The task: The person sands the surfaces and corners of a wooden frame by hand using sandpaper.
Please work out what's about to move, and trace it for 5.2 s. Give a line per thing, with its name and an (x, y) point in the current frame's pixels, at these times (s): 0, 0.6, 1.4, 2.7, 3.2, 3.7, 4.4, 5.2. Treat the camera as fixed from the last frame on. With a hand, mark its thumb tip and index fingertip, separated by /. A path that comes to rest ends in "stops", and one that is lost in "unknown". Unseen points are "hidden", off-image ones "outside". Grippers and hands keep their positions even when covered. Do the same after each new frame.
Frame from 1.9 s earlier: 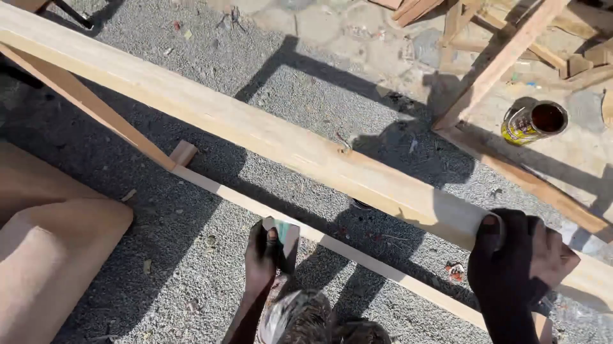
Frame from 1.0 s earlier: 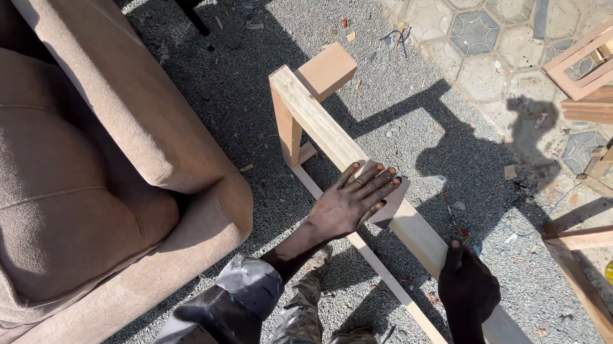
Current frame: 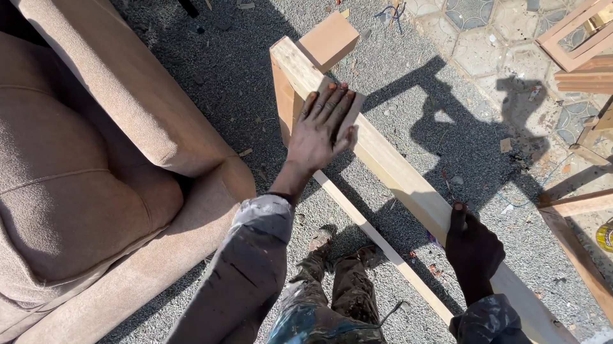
long pale wooden frame: (412, 191) (415, 200) (453, 224) (496, 285) (501, 277) (549, 320) (544, 313) (573, 333)
folded piece of sandpaper: (340, 113) (309, 81) (358, 129) (463, 225) (485, 230) (550, 303) (527, 286) (568, 311)
left hand: (354, 130)/(349, 92) (320, 97)/(317, 66) (370, 129)/(369, 117) (451, 249)/(491, 226) (475, 248)/(509, 227) (541, 326)/(570, 306) (510, 292)/(551, 288) (540, 321)/(597, 309)
right hand: (459, 206)/(455, 219) (454, 208)/(455, 220) (492, 215)/(488, 204) (600, 319)/(562, 321) outside/(569, 307) (603, 337)/outside outside outside

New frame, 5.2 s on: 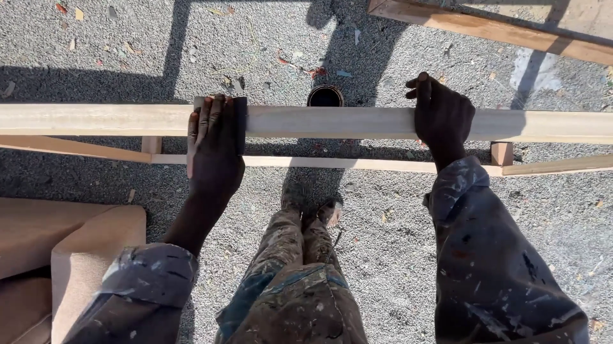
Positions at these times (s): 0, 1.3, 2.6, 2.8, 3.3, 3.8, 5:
long pale wooden frame: (306, 122) (443, 128) (464, 135) (487, 139) (546, 135) (565, 148) outside
folded piece of sandpaper: (223, 122) (412, 129) (581, 123) (484, 135) outside outside outside
left hand: (228, 148)/(231, 101) (428, 142)/(435, 104) (601, 163)/outside (492, 150)/(517, 119) outside outside outside
right hand: (422, 74)/(410, 90) (564, 98)/(546, 112) outside/(592, 82) outside outside outside outside

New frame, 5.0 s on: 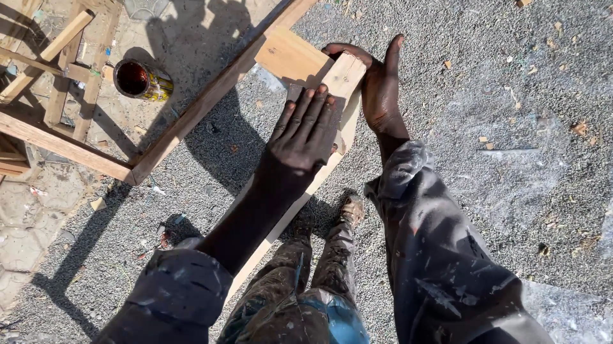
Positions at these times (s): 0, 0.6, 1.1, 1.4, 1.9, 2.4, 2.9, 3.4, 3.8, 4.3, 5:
long pale wooden frame: (244, 201) (227, 224) (236, 214) (232, 228) (226, 233) (222, 241) (218, 244) (220, 249) (298, 141) (230, 264) (250, 217)
folded piece of sandpaper: (312, 107) (288, 137) (307, 119) (299, 136) (302, 146) (286, 145) (282, 149) (278, 158) (283, 173) (298, 156) (213, 245)
left hand: (300, 130)/(330, 101) (313, 165)/(308, 124) (300, 145)/(324, 108) (320, 168)/(316, 126) (319, 177)/(318, 141) (304, 171)/(305, 138) (299, 175)/(304, 145) (310, 187)/(301, 151) (294, 217)/(310, 186) (309, 206)/(328, 173) (245, 245)/(215, 223)
right hand: (401, 37)/(328, 50) (393, 41)/(327, 48) (403, 45)/(332, 50) (403, 43)/(332, 50) (410, 51)/(337, 52) (406, 48)/(334, 49) (404, 42)/(332, 45) (404, 46)/(335, 45) (405, 41)/(331, 43) (411, 42)/(336, 48) (362, 49)/(332, 53)

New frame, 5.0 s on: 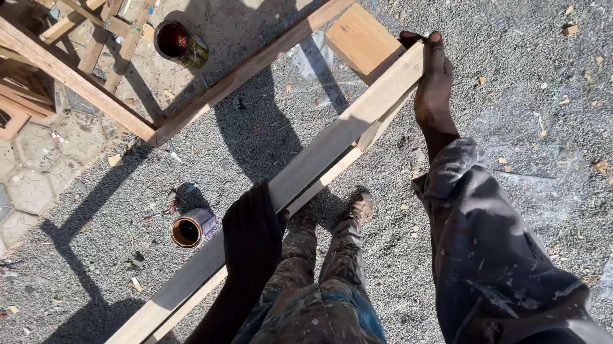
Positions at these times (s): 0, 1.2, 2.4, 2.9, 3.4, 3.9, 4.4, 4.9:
long pale wooden frame: (287, 186) (238, 230) (318, 188) (380, 218) (386, 239) (392, 227) (379, 235) (388, 235)
folded piece of sandpaper: (257, 203) (284, 182) (336, 100) (423, 80) (444, 107) (436, 123) stops
left hand: (285, 208)/(262, 182) (307, 199)/(294, 166) (345, 114)/(349, 75) (453, 118)/(472, 103) (441, 146)/(478, 128) (440, 163)/(465, 136) (435, 163)/(458, 132) (437, 162)/(462, 137)
right hand: (438, 36)/(400, 38) (427, 31)/(404, 49) (439, 23)/(432, 54) (521, 43)/(481, 59) (495, 99)/(484, 104) (474, 133)/(481, 126) (469, 132)/(471, 140) (495, 128)/(494, 124)

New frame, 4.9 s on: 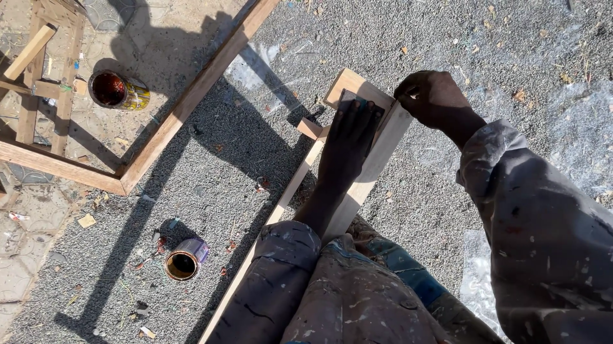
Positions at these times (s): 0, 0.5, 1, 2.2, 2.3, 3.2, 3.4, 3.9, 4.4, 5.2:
long pale wooden frame: (350, 205) (350, 208) (355, 208) (348, 207) (348, 208) (344, 208) (343, 208) (346, 208) (347, 209) (333, 209)
left hand: (368, 137)/(379, 113) (370, 136)/(381, 113) (363, 135)/(380, 115) (367, 133)/(377, 110) (367, 133)/(376, 111) (366, 133)/(373, 108) (356, 130)/(373, 107) (357, 130)/(374, 108) (363, 132)/(375, 109) (351, 126)/(374, 106)
right hand: (400, 100)/(399, 96) (406, 101)/(392, 103) (401, 94)/(405, 100) (390, 117)/(392, 112) (385, 118)/(390, 114) (383, 108)/(396, 100) (375, 96)/(397, 94) (387, 100)/(393, 100) (366, 99)/(396, 99) (410, 66)/(388, 77)

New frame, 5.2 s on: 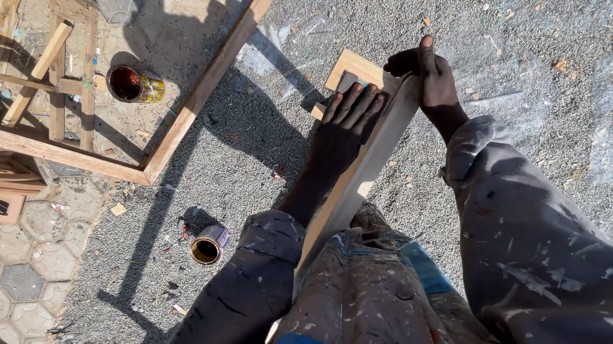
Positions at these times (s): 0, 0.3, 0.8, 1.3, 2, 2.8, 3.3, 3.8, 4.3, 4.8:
long pale wooden frame: (340, 205) (341, 212) (338, 219) (338, 214) (342, 211) (333, 205) (348, 175) (302, 229) (294, 237) (333, 217)
folded piece of sandpaper: (354, 88) (345, 55) (340, 54) (325, 43) (341, 62) (316, 62) (331, 117) (312, 86) (307, 77) (336, 85)
left hand: (358, 118)/(382, 96) (369, 95)/(383, 64) (360, 75)/(358, 74) (352, 77)/(361, 57) (353, 86)/(371, 56) (330, 94)/(336, 67) (319, 122)/(316, 114) (319, 67)/(301, 68) (319, 59)/(300, 79) (341, 70)/(319, 82)
right hand: (423, 49)/(399, 61) (448, 49)/(406, 46) (440, 47)/(410, 45) (440, 51)/(413, 43) (438, 47)/(406, 43) (411, 41)/(397, 54) (340, 64)/(348, 49) (315, 46)/(304, 26) (286, 53)/(309, 68) (299, 64)/(295, 69)

